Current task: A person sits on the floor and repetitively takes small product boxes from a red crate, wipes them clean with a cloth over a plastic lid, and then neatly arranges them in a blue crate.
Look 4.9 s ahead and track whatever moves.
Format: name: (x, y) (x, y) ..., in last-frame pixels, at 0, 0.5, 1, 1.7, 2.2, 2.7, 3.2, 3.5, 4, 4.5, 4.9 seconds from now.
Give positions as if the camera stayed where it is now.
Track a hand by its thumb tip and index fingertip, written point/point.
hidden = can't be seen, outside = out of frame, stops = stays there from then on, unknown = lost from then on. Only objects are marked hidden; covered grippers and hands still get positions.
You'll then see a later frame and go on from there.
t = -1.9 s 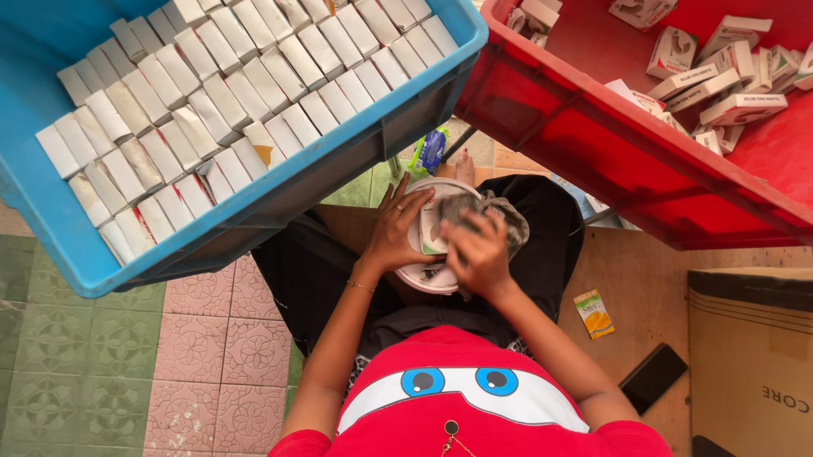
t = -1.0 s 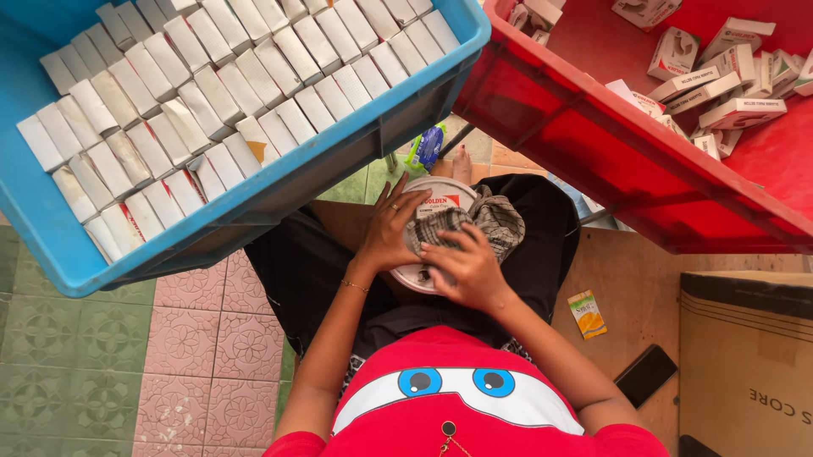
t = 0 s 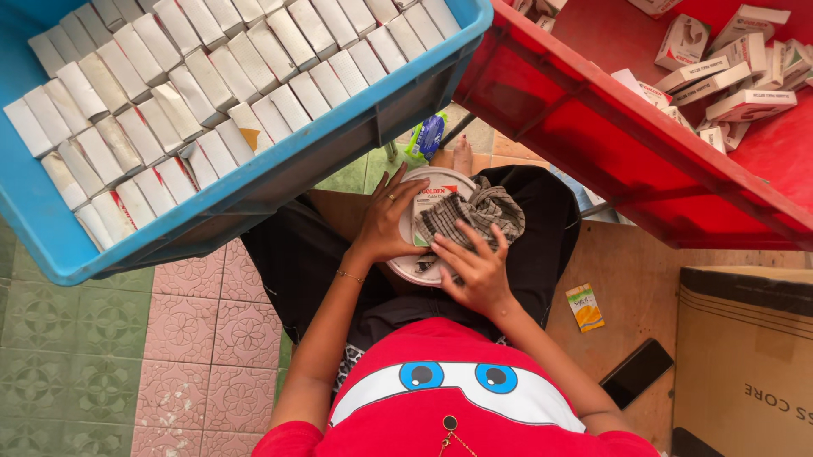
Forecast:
grey checkered cloth: (480, 217) (493, 208) (490, 212) (491, 211) (496, 206) (495, 209) (499, 206) (502, 210) (501, 210) (499, 214) (494, 216)
right hand: (440, 268)/(431, 247) (432, 224)/(434, 193) (433, 236)/(419, 226) (423, 248)/(422, 226) (441, 222)/(430, 197) (431, 242)/(432, 213) (433, 217)/(433, 209) (432, 235)/(427, 216) (436, 228)/(430, 223) (423, 237)/(424, 221) (426, 249)/(431, 225)

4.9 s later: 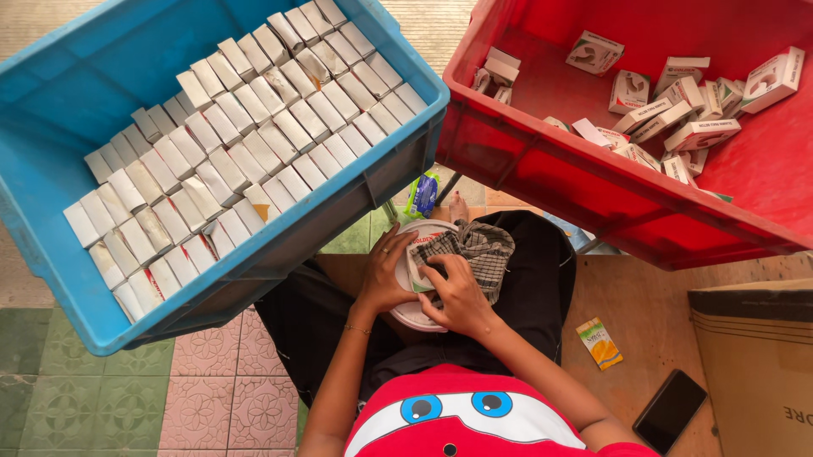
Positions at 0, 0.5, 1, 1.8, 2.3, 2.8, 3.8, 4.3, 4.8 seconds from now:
right hand: (421, 293)/(423, 271) (423, 286)/(422, 261) (419, 294)/(417, 274) (417, 277)/(418, 255) (407, 297)/(414, 251) (400, 321)/(410, 270) (397, 302)/(405, 263) (413, 308)/(412, 272) (421, 273)/(421, 242)

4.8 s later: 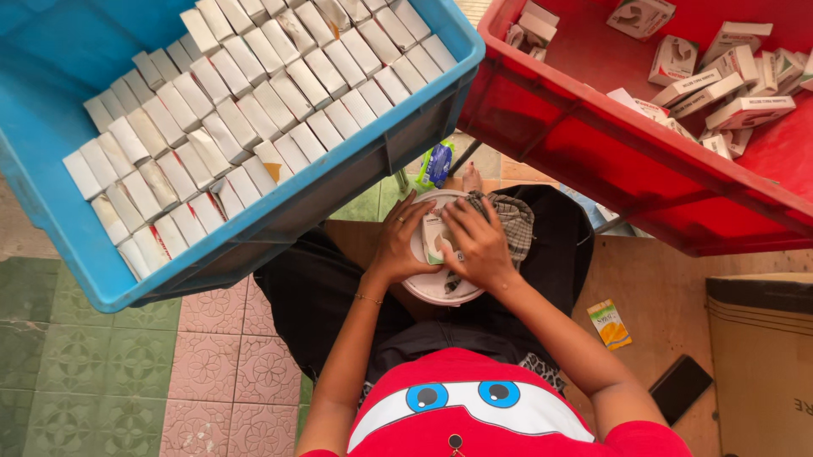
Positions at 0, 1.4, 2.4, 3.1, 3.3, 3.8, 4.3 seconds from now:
small white product box with red logo: (437, 237) (441, 235) (450, 234) (461, 241) (457, 236) stops
left hand: (442, 269)/(436, 204) (444, 270)/(440, 206) (455, 279)/(449, 205) (466, 277)/(479, 211) (465, 274)/(452, 199) (466, 274)/(457, 206) (468, 274)/(452, 200)
right hand: (438, 245)/(441, 213) (444, 281)/(435, 251) (463, 267)/(461, 255) (473, 263)/(471, 256) (468, 270)/(465, 259) (462, 281)/(437, 255) (470, 283)/(441, 250)

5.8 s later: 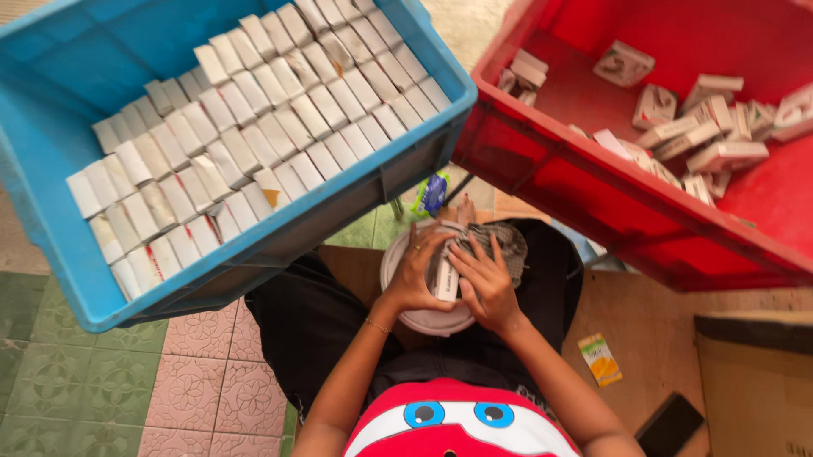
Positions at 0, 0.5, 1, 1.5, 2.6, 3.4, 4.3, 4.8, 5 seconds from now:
grey checkered cloth: (498, 249) (490, 258) (484, 257) (489, 254) (484, 253) (413, 295) stops
small white product box with red logo: (447, 274) (443, 263) (422, 267) (422, 278) (427, 274) (364, 283) (105, 93) (83, 36) (105, 48)
left hand: (461, 308)/(454, 237) (450, 305)/(448, 239) (429, 303)/(422, 234) (421, 312)/(418, 242) (425, 308)/(416, 243) (391, 312)/(328, 261) (190, 144)/(63, 92) (76, 42)/(88, 30) (73, 43)/(106, 41)
right hand: (463, 282)/(448, 256) (454, 327)/(433, 299) (447, 327)/(429, 294) (433, 298)/(423, 269) (444, 287)/(432, 284) (418, 274)/(407, 259) (113, 78)/(121, 42) (65, 12)/(112, 27) (92, 11)/(126, 24)

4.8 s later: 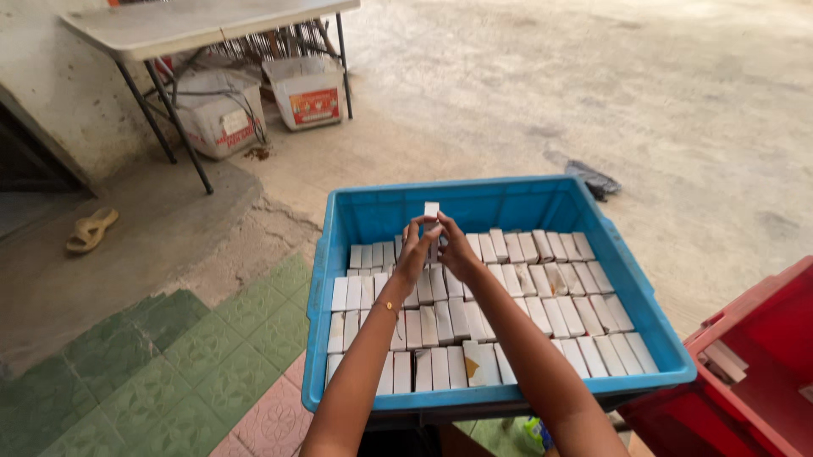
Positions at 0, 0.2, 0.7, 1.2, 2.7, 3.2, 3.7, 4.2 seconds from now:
small white product box with red logo: (432, 220) (433, 226) (444, 236) (447, 244) (460, 247) (443, 248) stops
left hand: (440, 227)/(437, 218) (433, 224)/(436, 223) (438, 226)/(442, 223) (440, 226)/(443, 228) (473, 252)/(448, 239) (453, 253)/(434, 243) (448, 252)/(433, 256) (449, 246)/(435, 254)
right hand: (438, 209)/(435, 215) (446, 211)/(442, 215) (451, 211)/(444, 212) (450, 225)/(443, 229) (531, 304)/(546, 283) (530, 295)/(546, 270) stops

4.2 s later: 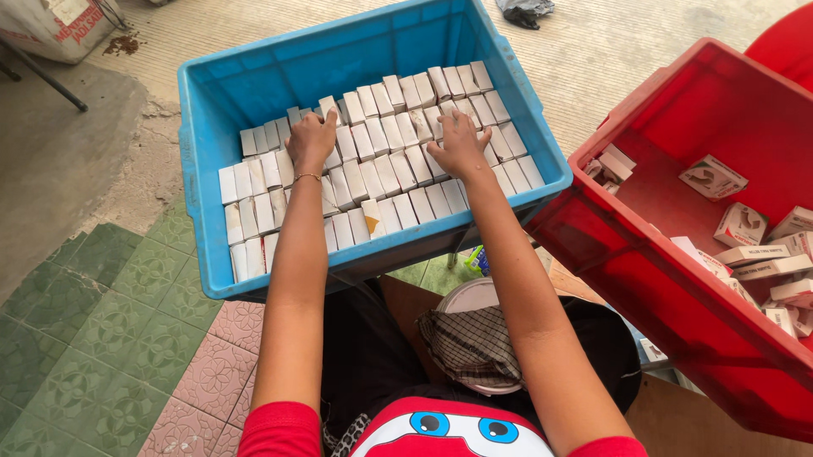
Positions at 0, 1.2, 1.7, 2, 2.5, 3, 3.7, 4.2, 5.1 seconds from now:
small white product box with red logo: (329, 108) (433, 122) hidden hidden hidden hidden hidden hidden hidden
small white product box with red logo: (772, 268) (772, 268) (772, 268) (801, 271) (801, 270) (790, 263) (761, 246) (759, 253) outside
left hand: (333, 110)/(324, 123) (633, 139)/(614, 96) outside outside/(798, 251) (801, 282)/(779, 264) (759, 271)/(758, 255) (756, 278)/(758, 258) (736, 268)/(733, 249) outside
right hand: (431, 143)/(438, 119) (627, 138)/(650, 110) outside (765, 285)/outside (781, 271)/outside (810, 261)/outside (766, 277)/(748, 268) (786, 251)/(779, 270) outside

